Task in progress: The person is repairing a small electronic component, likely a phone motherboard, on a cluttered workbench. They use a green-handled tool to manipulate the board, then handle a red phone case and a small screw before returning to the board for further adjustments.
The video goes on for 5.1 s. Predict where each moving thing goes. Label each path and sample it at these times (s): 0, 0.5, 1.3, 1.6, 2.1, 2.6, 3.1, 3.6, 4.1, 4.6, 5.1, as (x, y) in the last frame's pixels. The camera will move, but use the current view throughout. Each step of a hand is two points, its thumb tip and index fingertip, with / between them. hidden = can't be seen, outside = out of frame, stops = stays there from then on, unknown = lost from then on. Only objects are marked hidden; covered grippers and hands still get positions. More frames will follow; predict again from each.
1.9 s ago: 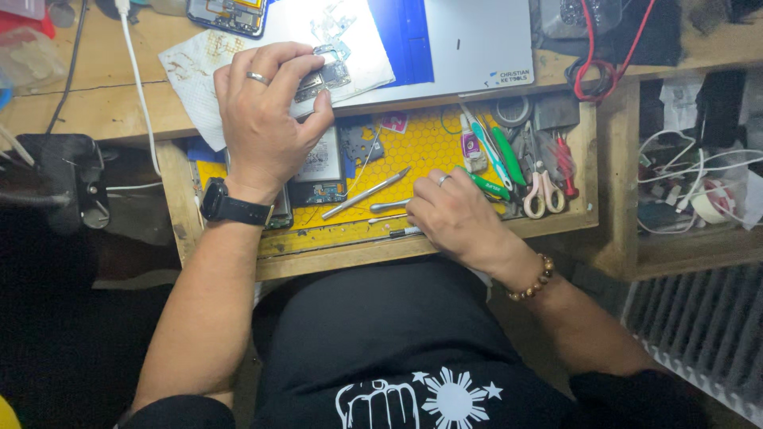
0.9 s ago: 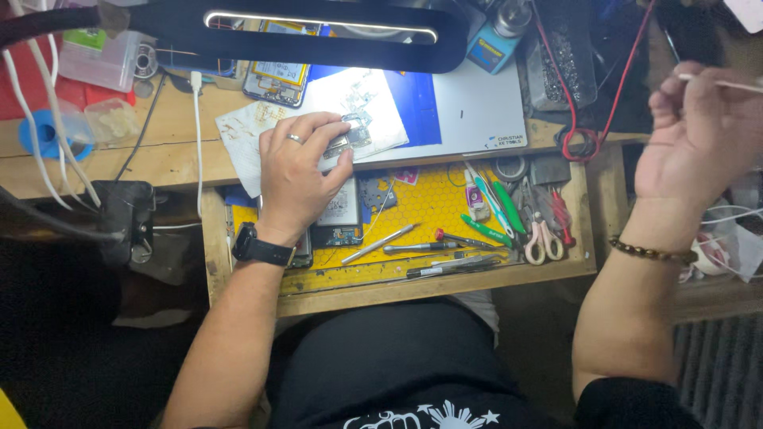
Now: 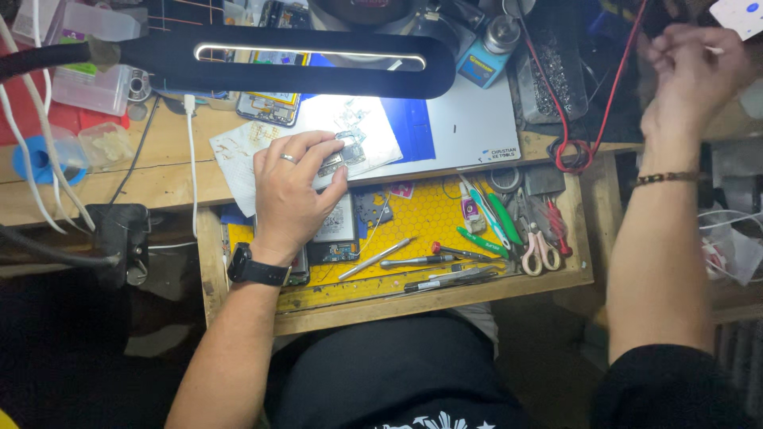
white cotton swab: (703, 49) hidden hidden hidden (528, 27) (527, 35) (532, 48) (370, 155) (353, 150) stops
left hand: (342, 172)/(340, 147) (341, 172)/(339, 146) (342, 171)/(339, 147) (342, 173)/(339, 149) (335, 176)/(333, 151) (335, 175)/(332, 150) (331, 172)/(329, 150) (331, 171)/(327, 155) (329, 166)/(325, 156) (330, 168)/(323, 160) (332, 168)/(325, 163)
right hand: (677, 39)/(686, 32) (638, 20)/(650, 11) outside outside/(755, 12) (511, 26)/(519, 22) (514, 35)/(522, 28) (522, 47)/(529, 40) (379, 157)/(378, 149) (356, 153)/(352, 147) stops

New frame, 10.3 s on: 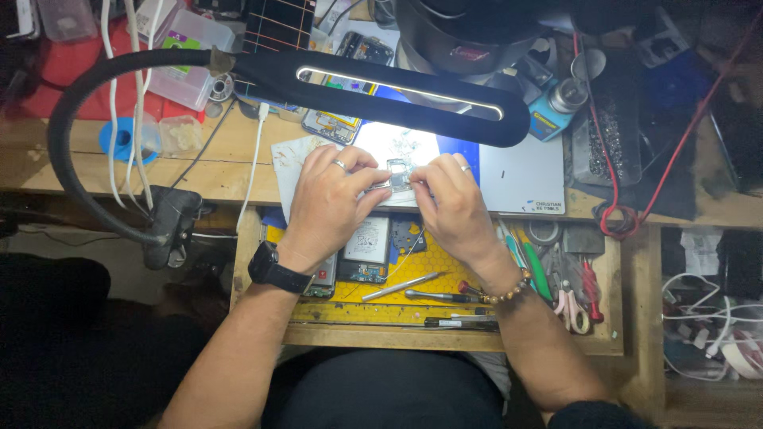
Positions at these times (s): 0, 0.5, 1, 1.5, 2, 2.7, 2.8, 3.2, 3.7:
small phone motherboard: (397, 175) (399, 175) (392, 179) (386, 194) (381, 203) (382, 200) (381, 200) (397, 218) (422, 241)
white cotton swab: (411, 178) (412, 175) (432, 180) (420, 202) (417, 202) (422, 201) (421, 200) (414, 193) (447, 179)
left hand: (387, 195)/(388, 179) (388, 196)/(388, 177) (387, 199)/(396, 165) (374, 195)/(377, 180) (380, 233)/(374, 212) (378, 230)/(374, 218) (378, 230)/(374, 217) (376, 222)/(371, 215) (397, 249)/(408, 231)
right hand: (415, 185)/(414, 180) (418, 187)/(413, 182) (435, 181)/(437, 178) (434, 183)/(437, 182) (429, 185)/(434, 184) (428, 183)/(432, 182) (430, 182)/(433, 182) (408, 191)/(410, 187) (438, 177)/(441, 172)

